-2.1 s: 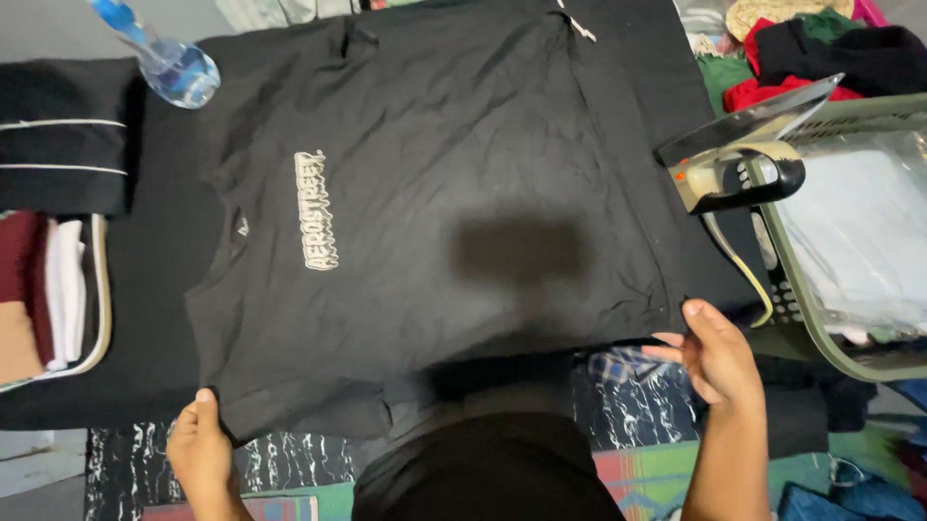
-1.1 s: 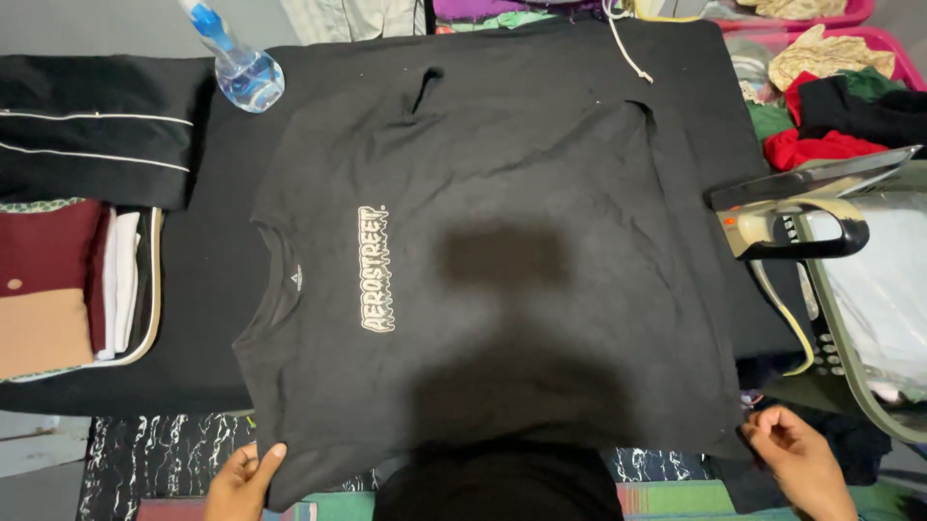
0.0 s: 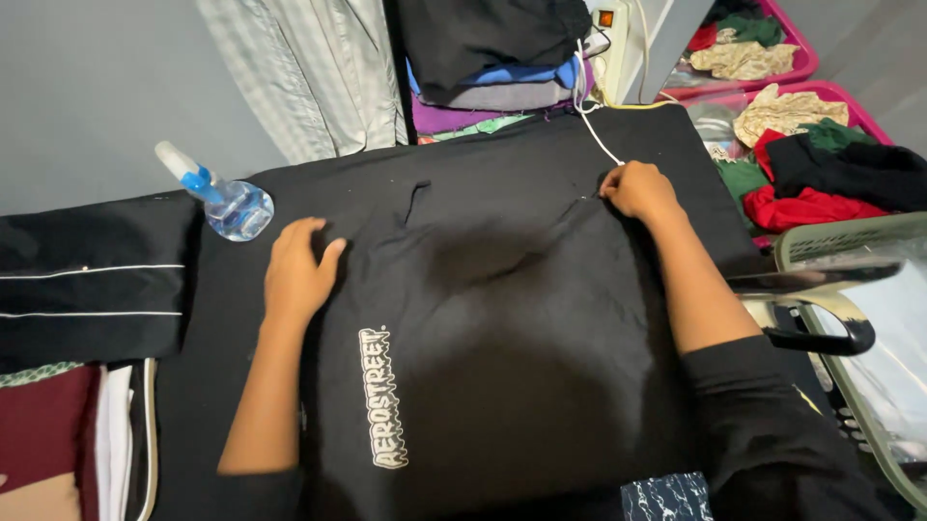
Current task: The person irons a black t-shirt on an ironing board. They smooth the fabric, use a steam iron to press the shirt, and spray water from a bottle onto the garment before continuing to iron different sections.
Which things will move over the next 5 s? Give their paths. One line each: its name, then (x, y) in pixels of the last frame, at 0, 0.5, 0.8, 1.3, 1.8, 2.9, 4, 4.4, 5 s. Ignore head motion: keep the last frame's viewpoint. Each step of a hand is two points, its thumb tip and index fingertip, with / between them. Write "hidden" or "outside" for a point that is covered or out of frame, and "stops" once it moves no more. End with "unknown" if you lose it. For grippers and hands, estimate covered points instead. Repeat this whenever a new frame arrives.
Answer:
black t-shirt with white lettering: (485, 362) (475, 369) (477, 368) (477, 369) (481, 363) (484, 370) (467, 339) (450, 328) (449, 338)
left hand: (339, 244)/(321, 225) (358, 208)/(345, 199) (337, 194)/(321, 189) (332, 185)/(312, 172) (348, 218)/(297, 218) (299, 165)/(284, 183) (309, 205)/(306, 194) (265, 151)/(268, 151) (259, 133)/(243, 118)
right hand: (604, 191)/(602, 192) (628, 182)/(652, 186) (643, 178)/(649, 179) (637, 173)/(642, 181) (642, 193)/(644, 189) (647, 183)/(644, 186) (360, 182)/(335, 158) (344, 179)/(336, 155) (357, 162)/(358, 151)

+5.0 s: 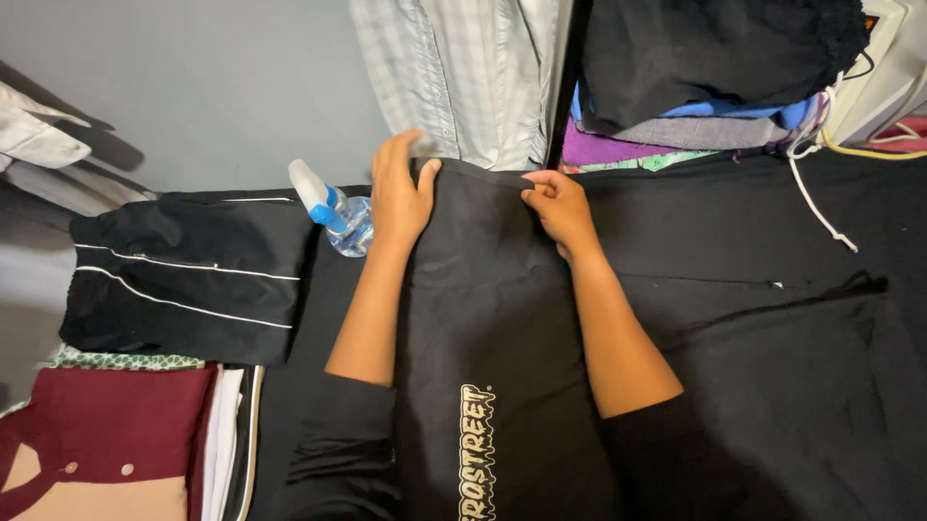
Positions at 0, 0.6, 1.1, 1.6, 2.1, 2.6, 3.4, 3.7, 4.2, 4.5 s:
black t-shirt with white lettering: (616, 441) (619, 450) (609, 444) (629, 467) (664, 495) (664, 514) outside outside (629, 496) (653, 505)
left hand: (435, 164)/(421, 147) (425, 189)/(414, 186) (425, 193)/(413, 176) (399, 430)/(355, 397) outside outside outside (599, 502)/(598, 474) (816, 352)/(810, 330) (859, 348)/(855, 336)
right hand: (522, 195)/(523, 181) (529, 198)/(534, 183) (524, 198)/(534, 183) (552, 238)/(574, 207) outside outside outside outside (872, 335)/(892, 320) outside

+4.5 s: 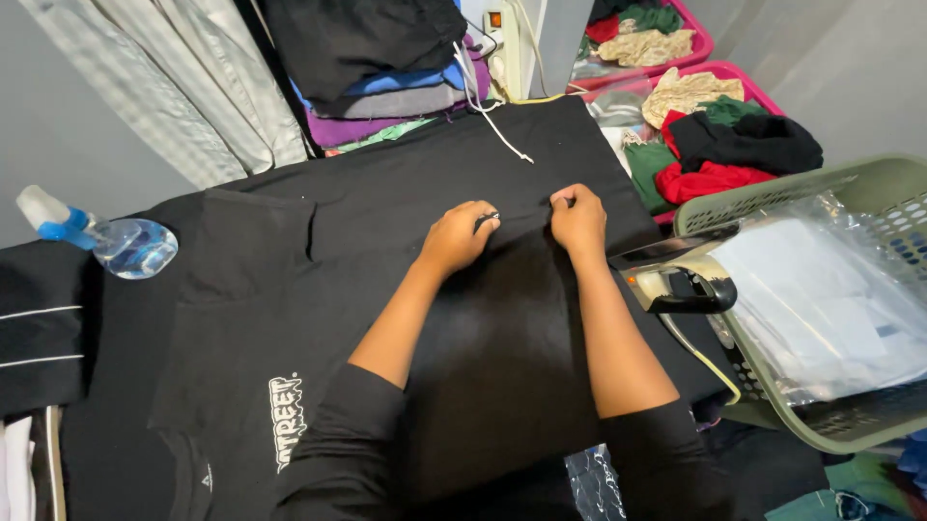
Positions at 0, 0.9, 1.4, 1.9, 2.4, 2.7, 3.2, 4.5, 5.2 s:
black t-shirt with white lettering: (406, 398) (409, 396) (412, 398) (410, 402) (406, 409) (410, 407) (407, 413) (395, 421) (402, 420)
left hand: (496, 223)/(498, 217) (491, 215)/(496, 210) (490, 217)/(495, 212) (494, 216)/(493, 212) (497, 220)/(492, 215) (497, 228)/(488, 221) (498, 230)/(479, 225) outside outside
right hand: (561, 198)/(557, 200) (565, 204)/(554, 189) (563, 233)/(553, 227) (581, 201)/(575, 198) (561, 208)/(569, 191) (559, 208)/(566, 193) (511, 272)/(525, 242) (641, 411)/(658, 417) (667, 423)/(670, 427)

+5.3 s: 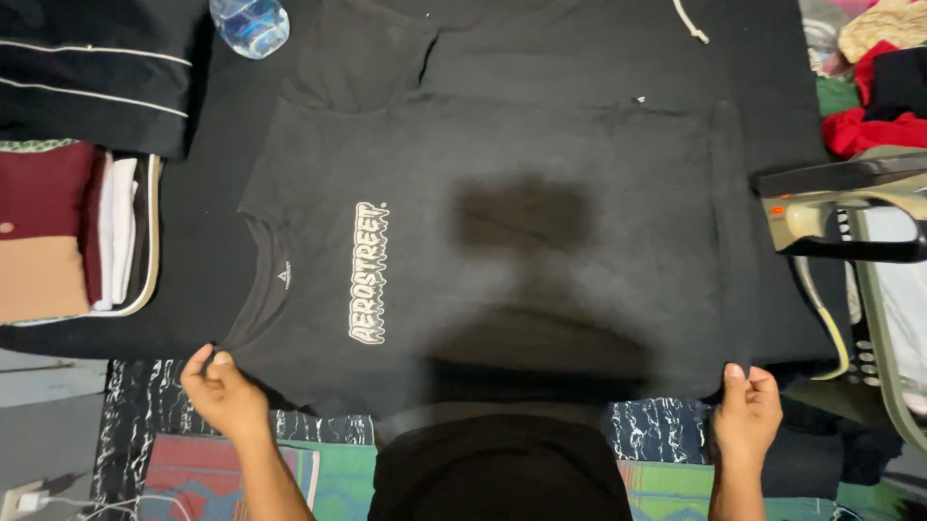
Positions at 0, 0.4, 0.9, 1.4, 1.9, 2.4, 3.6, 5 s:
clear spray bottle with blue nozzle: (246, 19) (246, 19) (246, 19) (246, 19) (246, 19) (263, 33) (378, 153) (123, 246)
left hand: (215, 360)/(206, 350) (222, 351)/(211, 342) (209, 362)/(195, 362) (349, 266)/(309, 221) (232, 128)/(220, 115) (272, 13)/outside (432, 136)/(426, 117) (159, 204)/(144, 201)
right hand: (735, 369)/(736, 373) (735, 384)/(743, 385) (739, 383)/(741, 391) (633, 276)/(666, 235) (690, 272)/(697, 257) (711, 276)/(711, 270) (723, 285)/(709, 286) (738, 282)/(721, 278)

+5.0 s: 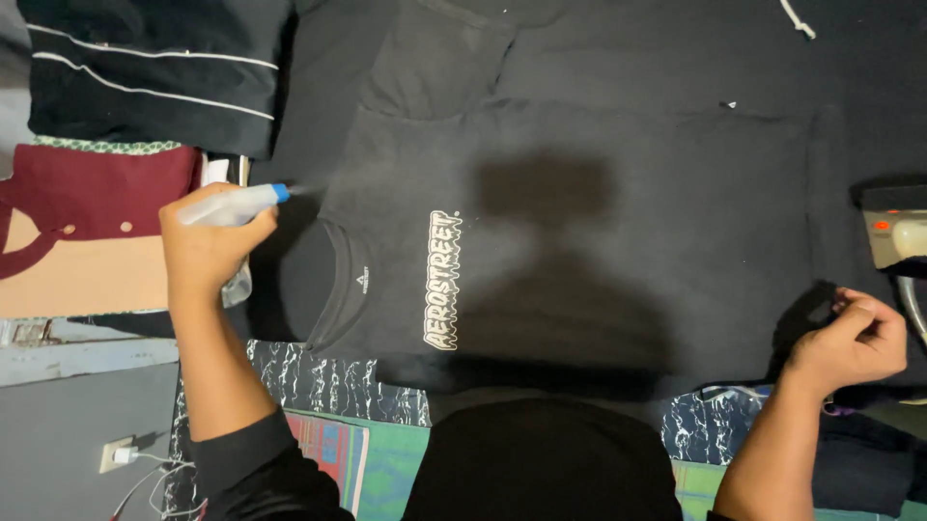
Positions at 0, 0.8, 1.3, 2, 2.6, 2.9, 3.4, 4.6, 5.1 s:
clear spray bottle with blue nozzle: (232, 243) (493, 168) (491, 242) (293, 60) outside (307, 8) outside (320, 12) (318, 18)
left hand: (268, 208)/(254, 205) (541, 155)/(531, 143) (521, 278)/(520, 270) (297, 6)/outside outside outside outside (306, 7)/outside (358, 145)/(348, 115)
right hand: (868, 306)/(847, 299) (870, 319)/(849, 312) (889, 329)/(861, 325) (872, 312)/(854, 303) (866, 319)/(844, 311) (875, 326)/(851, 314) (871, 310)/(852, 300) (883, 305)/(865, 297) outside

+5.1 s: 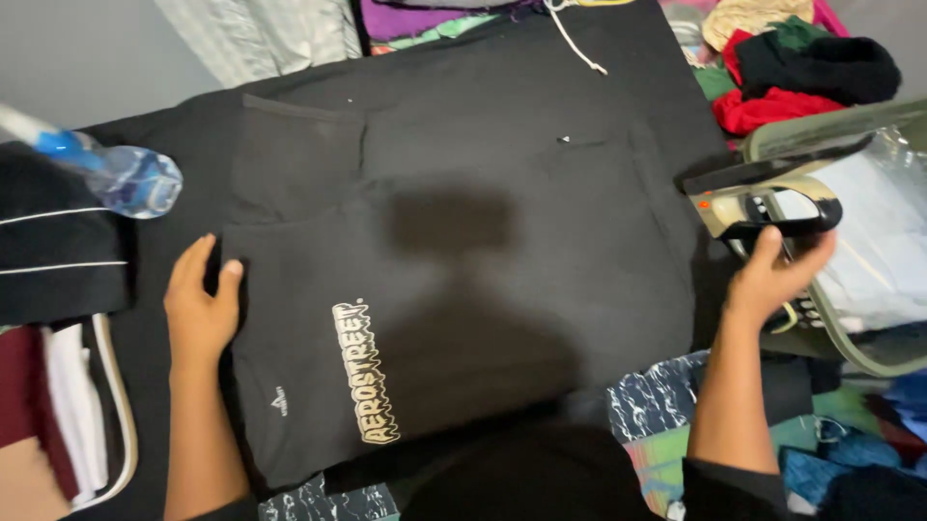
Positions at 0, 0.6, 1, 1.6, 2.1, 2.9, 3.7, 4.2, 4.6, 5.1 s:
cream and black iron: (765, 194) (680, 174) (619, 212) (659, 181) (671, 183) (669, 167) (608, 201) (576, 198) (558, 196) (554, 171)
left hand: (231, 265)/(211, 238) (291, 259)/(243, 224) (464, 216)/(447, 176) (459, 216)/(441, 174) (460, 216)/(440, 172) (457, 214)/(439, 168) (455, 219)/(429, 173) (453, 218)/(426, 173) (448, 218)/(421, 173) (446, 217)/(418, 174)
right hand: (776, 233)/(827, 227) (685, 164)/(725, 173) (603, 190)/(642, 191) (650, 146)/(688, 163) (662, 142)/(698, 159) (660, 118)/(696, 140) (591, 190)/(637, 190) (557, 190)/(599, 184) (539, 194)/(579, 180) (533, 165)/(574, 158)

